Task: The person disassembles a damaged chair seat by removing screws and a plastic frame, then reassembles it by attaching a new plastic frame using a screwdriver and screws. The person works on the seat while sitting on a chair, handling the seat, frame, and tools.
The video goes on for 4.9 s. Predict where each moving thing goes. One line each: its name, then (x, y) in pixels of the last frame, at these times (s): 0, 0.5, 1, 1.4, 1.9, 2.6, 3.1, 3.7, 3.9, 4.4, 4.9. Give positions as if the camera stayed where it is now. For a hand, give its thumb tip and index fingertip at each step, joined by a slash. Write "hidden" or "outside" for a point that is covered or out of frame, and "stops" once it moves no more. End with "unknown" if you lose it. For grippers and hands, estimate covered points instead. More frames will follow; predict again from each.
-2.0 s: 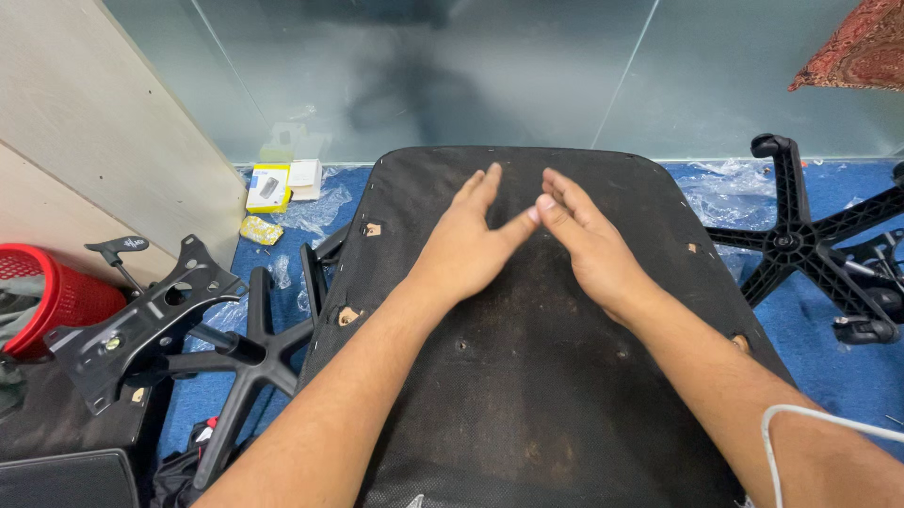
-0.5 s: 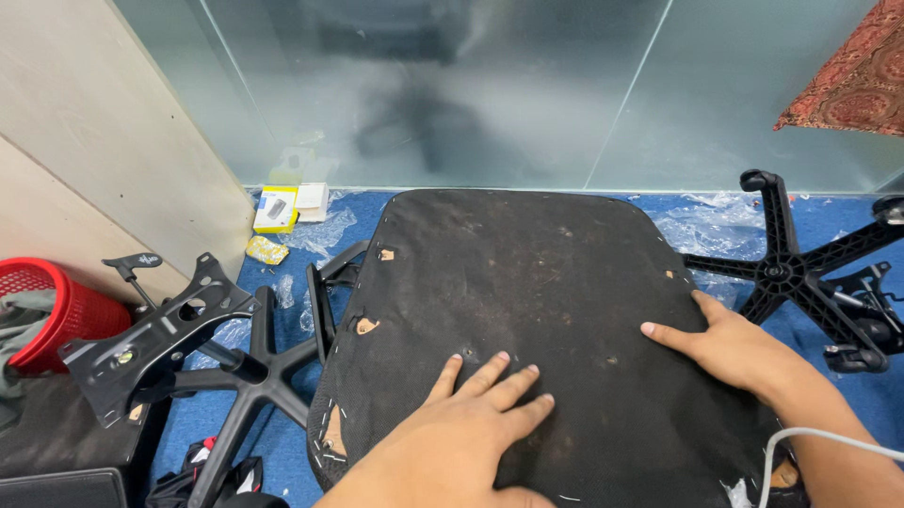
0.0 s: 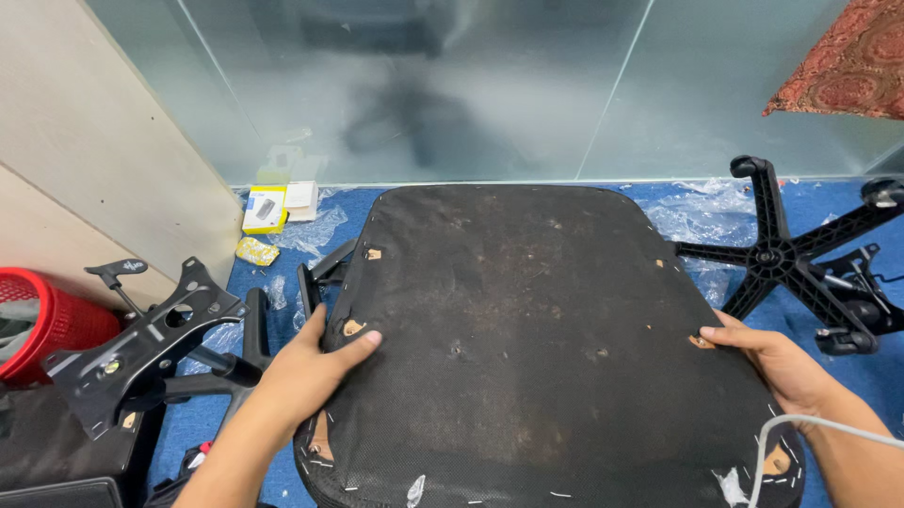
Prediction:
black padded chair seat: (530, 346) (534, 329) (535, 284) (501, 241) (476, 223) (464, 228) (478, 243) (494, 256) (494, 259) (501, 254) (494, 280)
left hand: (375, 333)/(340, 320) (314, 333)/(359, 332) (317, 238)/(302, 228) (445, 266)/(447, 194) (449, 242)/(447, 201) (446, 244)/(437, 206) (466, 253)/(465, 220) (472, 261)/(451, 251) (474, 265)/(454, 259) (476, 279)/(476, 236) (440, 313)/(448, 262)
right hand: (704, 327)/(683, 315) (717, 303)/(696, 308) (700, 260)/(674, 263) (644, 218)/(627, 230) (629, 247)/(606, 253) (555, 343)/(542, 341) (516, 381)/(503, 380) (506, 396)/(498, 372) (506, 416)/(504, 403) (481, 326)/(486, 309) (437, 310)/(451, 330)

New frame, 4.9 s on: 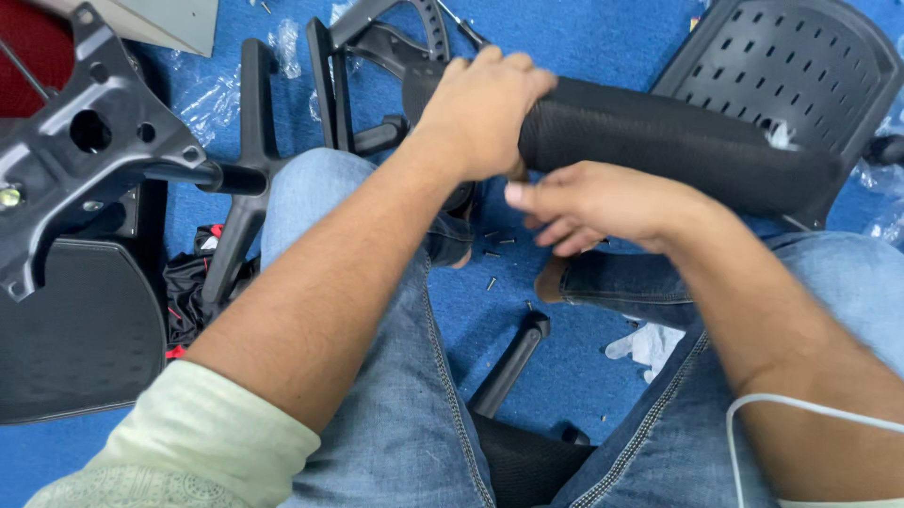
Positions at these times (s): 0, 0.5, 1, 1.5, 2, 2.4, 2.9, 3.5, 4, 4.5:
black padded chair seat: (621, 141) (570, 122) (563, 155) (577, 183) (570, 189) (563, 199) (581, 198) (648, 80) stops
black-handled flat screwdriver: (466, 30) (466, 30) (466, 30) (466, 30) (466, 30) outside outside outside outside outside
left hand: (514, 172)/(546, 88) (540, 109)/(518, 95) (511, 44)/(497, 32) (493, 55)/(487, 38) (492, 114)/(490, 102) (491, 117)/(488, 110) (457, 127)/(450, 126) (407, 189)/(404, 166) (429, 86)/(421, 85) (540, 85)/(541, 183)
right hand: (518, 180)/(526, 206) (508, 42)/(520, 68) (520, 64)/(533, 73) (515, 78)/(521, 75) (509, 107)/(515, 86) (511, 109)/(516, 98) (523, 102)/(519, 99) (538, 106)/(561, 127) (552, 93)/(554, 96) (563, 147)/(557, 156)

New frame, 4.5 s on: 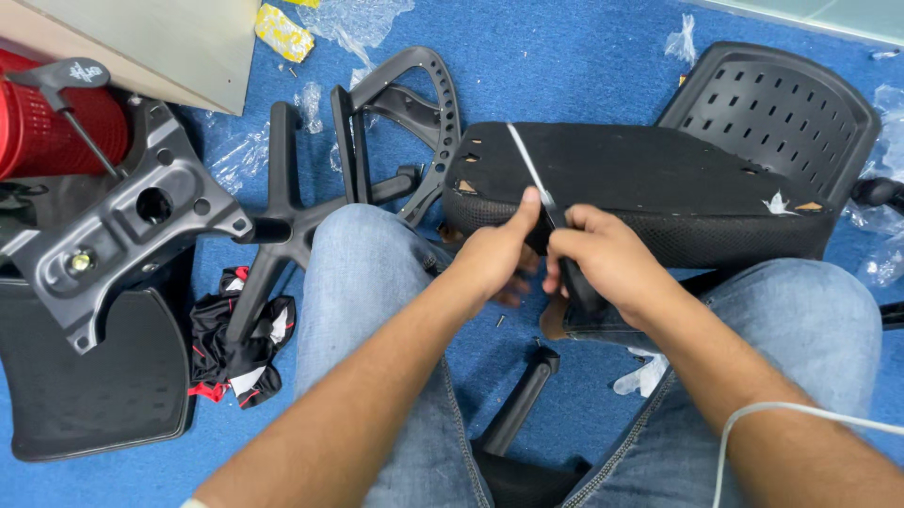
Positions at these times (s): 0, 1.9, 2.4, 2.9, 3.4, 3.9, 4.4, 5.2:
black padded chair seat: (636, 190) hidden hidden (613, 165) (607, 163) (565, 162) (556, 174) (627, 190)
black-handled flat screwdriver: (557, 226) (624, 366) (625, 358) (599, 284) (632, 335) (640, 321) (602, 299) (681, 327)
right hand: (552, 241)/(548, 247) (522, 222)/(525, 217) (550, 232)/(550, 234) (546, 181)/(539, 188) (558, 198)/(551, 200) (576, 238)/(576, 237) (548, 238)/(550, 232) (580, 246)/(583, 248)

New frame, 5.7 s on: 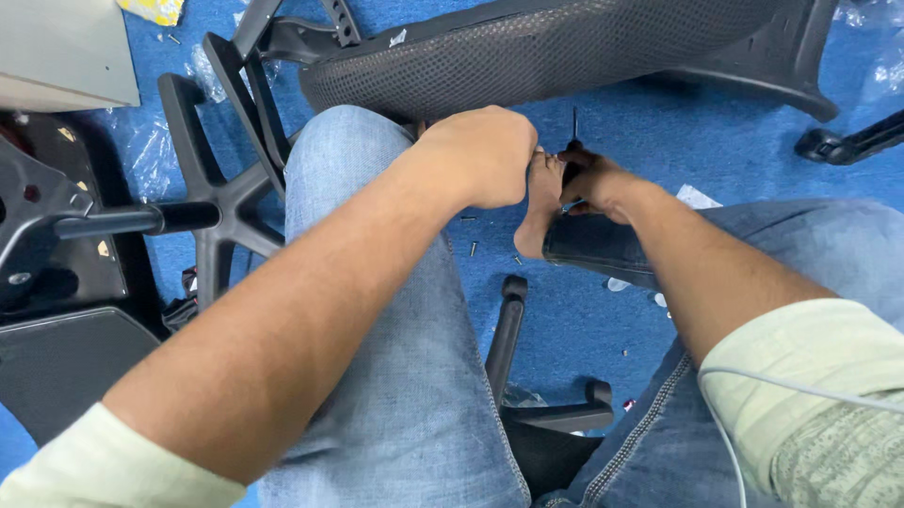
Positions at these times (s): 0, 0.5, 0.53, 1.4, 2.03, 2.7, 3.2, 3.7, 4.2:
black-handled flat screwdriver: (573, 152) (565, 178) (562, 181) (529, 174) (516, 190) (523, 214) stops
left hand: (507, 174)/(511, 169) (538, 174)/(544, 167) (538, 172)/(545, 167) (543, 161)/(529, 175) (519, 205)/(511, 210) (524, 224)/(514, 223) stops
right hand: (560, 202)/(554, 159) (545, 210)/(546, 185) (545, 208)/(546, 186) (508, 214)/(531, 175) (580, 223)/(603, 200) (573, 260)/(583, 250) (577, 253)/(594, 247) (577, 240)/(602, 241) (563, 213)/(595, 190)

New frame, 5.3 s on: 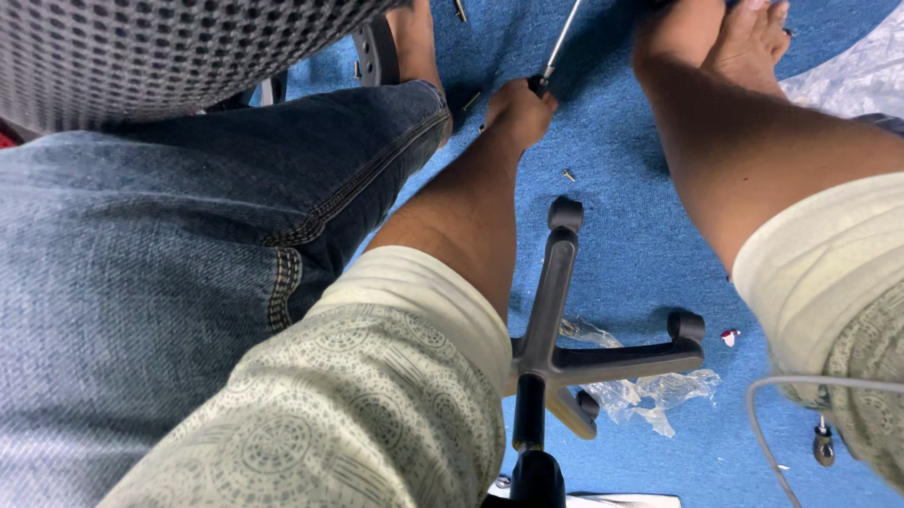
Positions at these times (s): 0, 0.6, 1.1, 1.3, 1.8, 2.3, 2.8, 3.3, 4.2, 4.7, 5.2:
black padded chair seat: (155, 54) (155, 54) (155, 54) (155, 54) (155, 54) (155, 54) (155, 54) (155, 54) (155, 54) outside outside
black-handled flat screwdriver: (542, 82) (504, 95) (501, 92) (499, 95) (499, 90) (502, 110) (484, 114) (487, 107) (527, 67) outside (672, 70)
left hand: (546, 98)/(541, 101) (509, 106)/(503, 112) (508, 108)/(500, 109) (508, 112)/(499, 109) (507, 114)/(501, 115) (513, 117)/(514, 129) (498, 112)/(499, 124) (505, 111)/(504, 116) (553, 82)/(528, 79) outside outside
right hand: (669, 37)/outside (652, 49)/(693, 3) (635, 4)/(653, 12) (566, 29)/(584, 49) (551, 55)/(562, 71) (559, 34)/(554, 56) (591, 31)/(598, 42) outside outside/(533, 50) outside (579, 64)/(622, 70)

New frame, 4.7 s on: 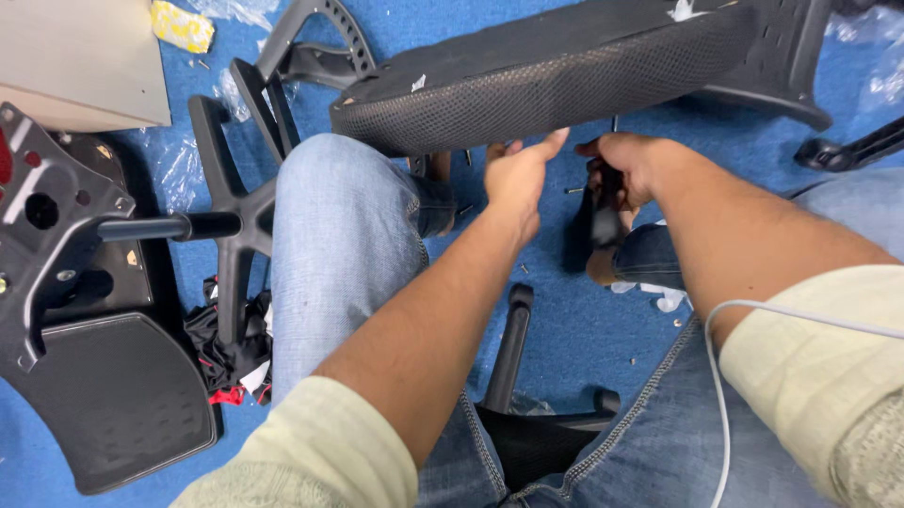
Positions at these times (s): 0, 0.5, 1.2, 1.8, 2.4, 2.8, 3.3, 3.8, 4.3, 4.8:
black padded chair seat: (544, 78) (527, 96) (515, 83) (521, 147) hidden hidden (720, 505) (684, 487) outside hidden
black-handled flat screwdriver: (609, 183) (618, 200) (639, 154) outside (562, 150) (522, 176) (520, 259) (519, 210) (541, 267) (580, 456)
left hand: (566, 133)/(521, 135) (401, 80)/(428, 136) (460, 48)/(479, 63) (480, 74)/(494, 77) (525, 331)/(536, 305) (543, 485)/(546, 408) outside (287, 270)/(299, 252) (379, 317)/(392, 261) (405, 455)/(421, 382)
right hand: (579, 149)/(590, 161) (579, 191)/(599, 195) (607, 93)/(622, 124) outside (489, 119)/(528, 136) (458, 135)/(514, 154) (441, 191)/(499, 191) (429, 164)/(510, 178) (469, 209)/(519, 227) (466, 361)/(562, 378)

